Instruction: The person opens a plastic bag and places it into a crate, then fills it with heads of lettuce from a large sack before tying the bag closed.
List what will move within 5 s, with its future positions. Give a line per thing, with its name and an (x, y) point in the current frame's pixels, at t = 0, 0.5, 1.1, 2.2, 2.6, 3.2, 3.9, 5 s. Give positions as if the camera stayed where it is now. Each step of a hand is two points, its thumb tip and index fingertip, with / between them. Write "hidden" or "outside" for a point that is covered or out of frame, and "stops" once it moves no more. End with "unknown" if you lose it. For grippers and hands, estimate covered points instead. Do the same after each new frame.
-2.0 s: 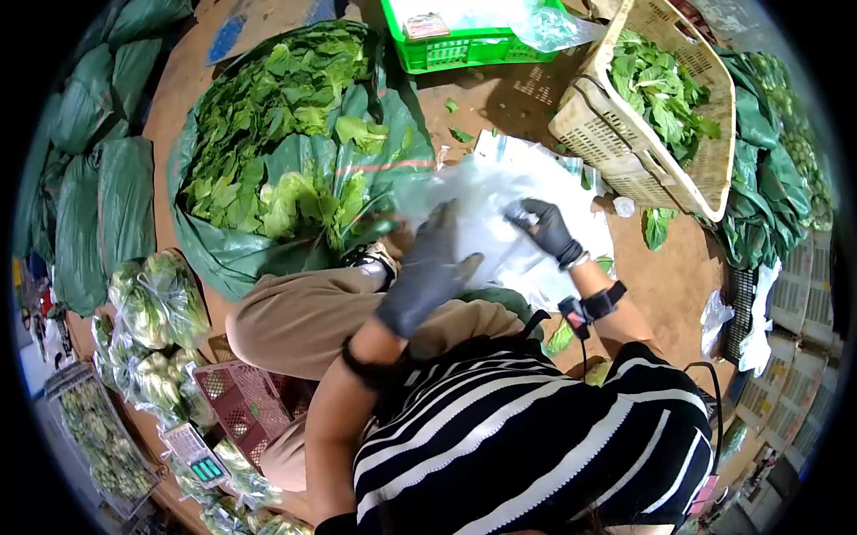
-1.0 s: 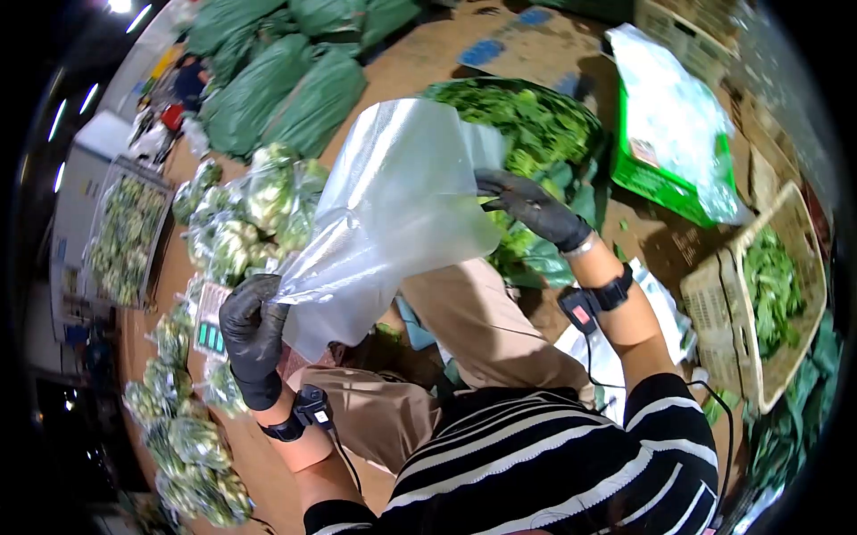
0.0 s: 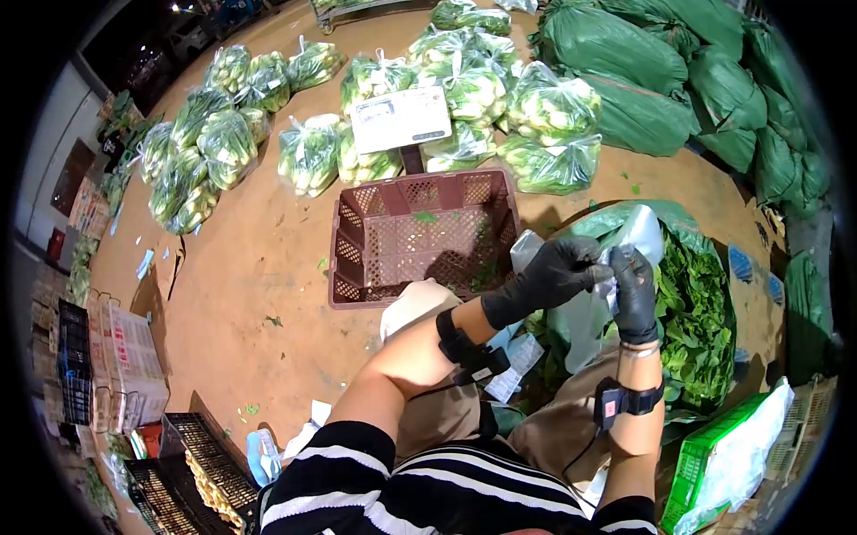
clear plastic bag: (600, 284) (580, 243) (549, 216) (442, 228) (441, 270) (434, 227) (450, 259) (439, 246)
left hand: (606, 270)/(598, 265) (556, 256)/(557, 229) (403, 152)/(424, 147) (354, 224)/(354, 215) (381, 210)/(368, 211) (380, 216)/(369, 220) (397, 260)/(399, 248) (417, 255)/(414, 230)
right hand: (613, 248)/(609, 252) (609, 241)/(612, 225) (695, 251)/(684, 239) (539, 251)/(537, 250) (462, 197)/(443, 158) (435, 200)/(433, 197) (459, 250)/(452, 239) (450, 243)/(442, 227)

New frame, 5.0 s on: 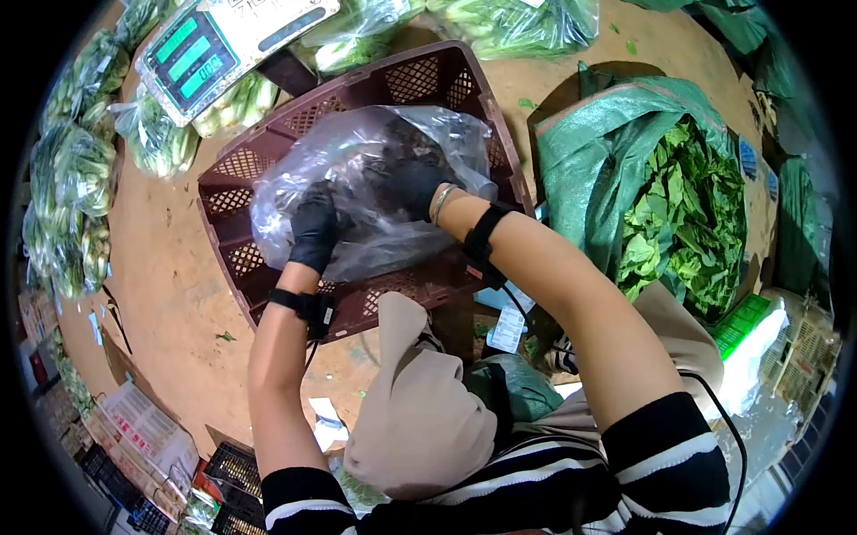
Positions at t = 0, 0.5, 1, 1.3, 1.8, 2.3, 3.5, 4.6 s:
clear plastic bag: (375, 187) (392, 170) (379, 160) (412, 156) stops
lettuce head: hidden hidden hidden (645, 249) (645, 249) (666, 201) (593, 260) (677, 242)
left hand: (346, 218)/(329, 180) (332, 224)/(312, 180) (349, 212)/(352, 197) (696, 244)/(681, 209) (695, 182)/(694, 174) (689, 209)/(693, 195) (639, 266)/(621, 258) (728, 259)/(716, 227)
right hand: (391, 187)/(371, 164) (419, 202)/(398, 166) (780, 325)/(787, 298) (677, 253)/(681, 242) (662, 184)/(661, 179) (685, 195)/(677, 183) (734, 433)/(734, 428) (713, 256)/(735, 243)

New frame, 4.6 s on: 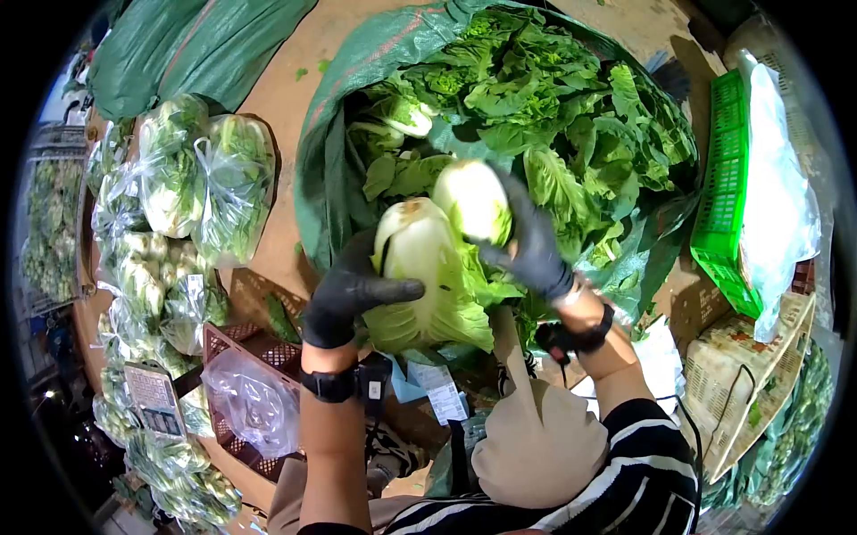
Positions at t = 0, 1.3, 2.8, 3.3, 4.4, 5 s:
clear plastic bag: (252, 399) (252, 399) (252, 399) (252, 399) (262, 426) (239, 415)
lettuce head: (422, 274) (372, 335) (214, 475) (266, 383) (231, 386) (234, 375)
lettuce head: (475, 214) (429, 319) (247, 495) (299, 406) (264, 402) (261, 389)
lettuce head: hidden (501, 254) (248, 474) (303, 383) (284, 417) (287, 409)
left hand: (421, 286)/(413, 223) (379, 344)/(365, 305) (196, 457)/(202, 444) (241, 366)/(236, 342) (297, 478)/(296, 473) (239, 467)/(221, 456)
right hand: (471, 242)/(492, 172) (507, 257)/(515, 209) (235, 457)/(232, 456) (281, 376)/(299, 358) (257, 400)/(231, 371) (250, 376)/(253, 363)

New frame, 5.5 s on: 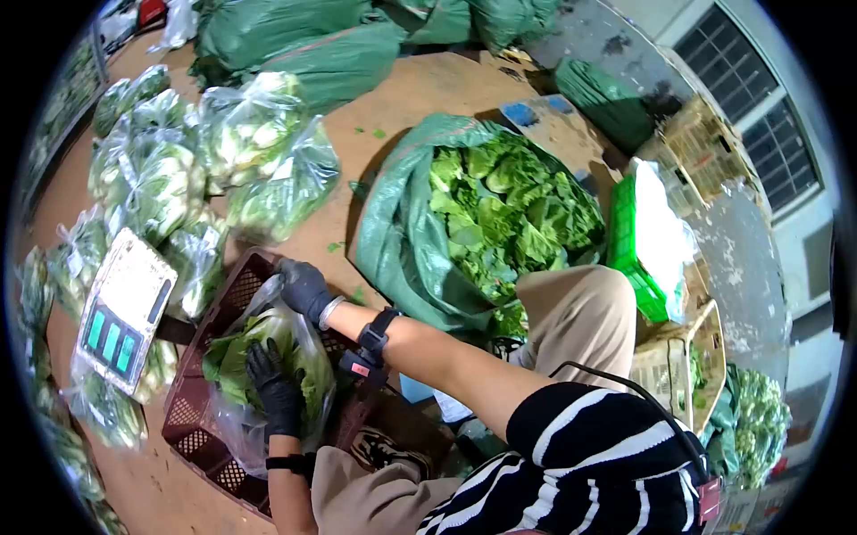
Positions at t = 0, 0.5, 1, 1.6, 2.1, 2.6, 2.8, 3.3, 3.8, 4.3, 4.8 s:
lettuce head: (498, 221) (498, 221) (498, 221) (498, 221) (498, 221) (501, 218) (508, 226) (486, 254) (520, 250) (510, 294) (498, 266)
lettuce head: hidden hidden hidden hidden (476, 195) (476, 195) (476, 195) (500, 201) (534, 241) (518, 283) (505, 248)
lettuce head: hidden hidden hidden hidden (469, 231) (469, 231) (469, 231) (469, 231) (469, 231) (469, 231) (516, 252)
left hand: (306, 365)/(271, 335) (292, 365)/(271, 335) (271, 382)/(261, 372) (274, 445)/(263, 424) (364, 376)/(339, 345) (503, 228)/(494, 220) (497, 236)/(493, 234) (471, 231)/(455, 232) (511, 243)/(499, 229) (501, 271)/(481, 260) (478, 243)/(461, 230)
right hand: (282, 274)/(282, 267) (250, 311)/(235, 290) (253, 326)/(231, 311) (265, 322)/(269, 313) (532, 147)/(524, 138) (499, 214)/(509, 199) (521, 222)/(513, 195) (511, 194)/(514, 194) (524, 241)/(517, 216) (513, 236)/(500, 225) (529, 237)/(511, 204)

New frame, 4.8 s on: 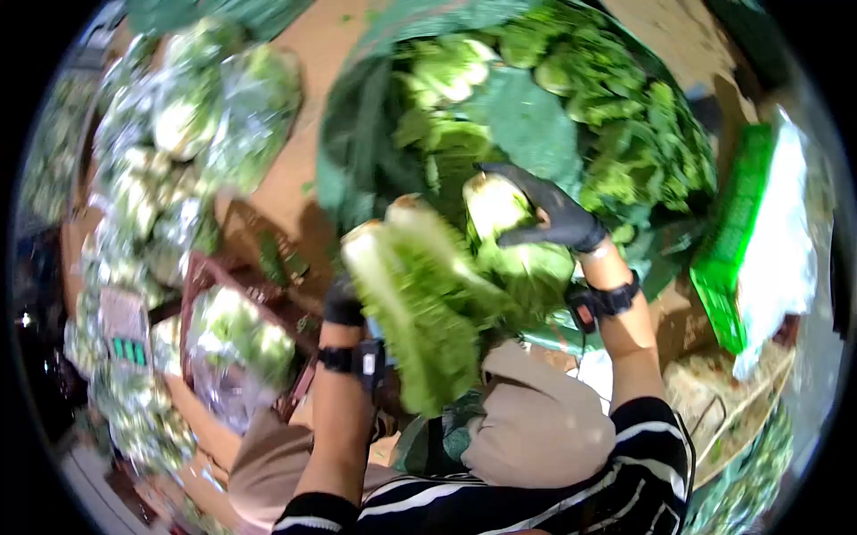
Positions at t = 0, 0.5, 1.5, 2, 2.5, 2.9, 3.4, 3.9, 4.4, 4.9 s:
clear plastic bag: (237, 354) (237, 354) (231, 362) (231, 359) (226, 363) (231, 364) (208, 372) (192, 396) (222, 348) (197, 371)
lettuce head: (406, 314) (326, 468) (251, 373) (253, 377) (251, 381) (250, 377) (258, 377) (237, 337) stops
lettuce head: (449, 267) (276, 512) (218, 378) (210, 384) (207, 383) (207, 380) (213, 366) (181, 410) hidden hidden
lettuce head: (516, 241) (367, 377) (227, 337) (206, 341) (205, 346) (203, 359) (204, 351) (171, 400) hidden hidden
left hand: (400, 254)/(397, 210) (290, 455)/(264, 408) (224, 403)/(223, 387) (236, 380)/(243, 371) (205, 362)/(208, 359) (230, 392)/(224, 380) (179, 410)/(178, 406) (200, 438)/(178, 416) (275, 334)/(250, 317) (180, 413)/(183, 385)
right hand: (509, 252)/(494, 170) (279, 477)/(205, 396) (225, 343)/(227, 330) (231, 379)/(212, 364) (249, 377)/(222, 364) (247, 374)/(222, 364) (246, 361)/(234, 362) (235, 346)/(203, 331) (197, 360)/(199, 323) (532, 129)/(536, 150)

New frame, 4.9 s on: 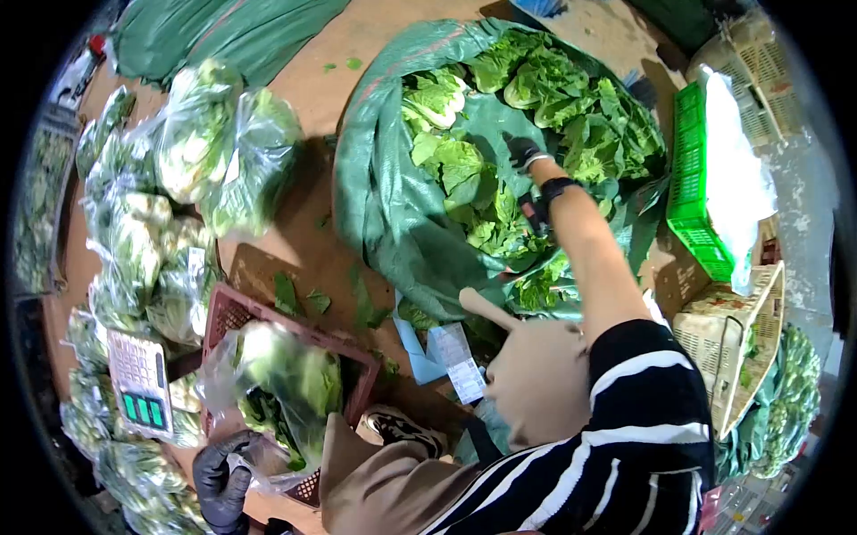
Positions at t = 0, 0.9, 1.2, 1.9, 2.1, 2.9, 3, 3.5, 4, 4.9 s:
clear plastic bag: (274, 397) (381, 232) (381, 232) (381, 232) (381, 232) (381, 232) (381, 232) (381, 232) (257, 420) (273, 499)
bunch of lettuce heads: (475, 194) (462, 205) (467, 208) (444, 199) (444, 205) hidden outside (290, 391) (274, 403) (291, 402)
left hand: (253, 463)/(248, 432) (467, 157)/(459, 155) (484, 178)/(463, 162) (448, 168)/(433, 143) (453, 176)/(442, 141) unknown
right hand: (497, 137)/(503, 155) (482, 173)/(477, 169) (493, 175)/(483, 166) (463, 158)/(448, 157) (467, 175)/(456, 168) unknown

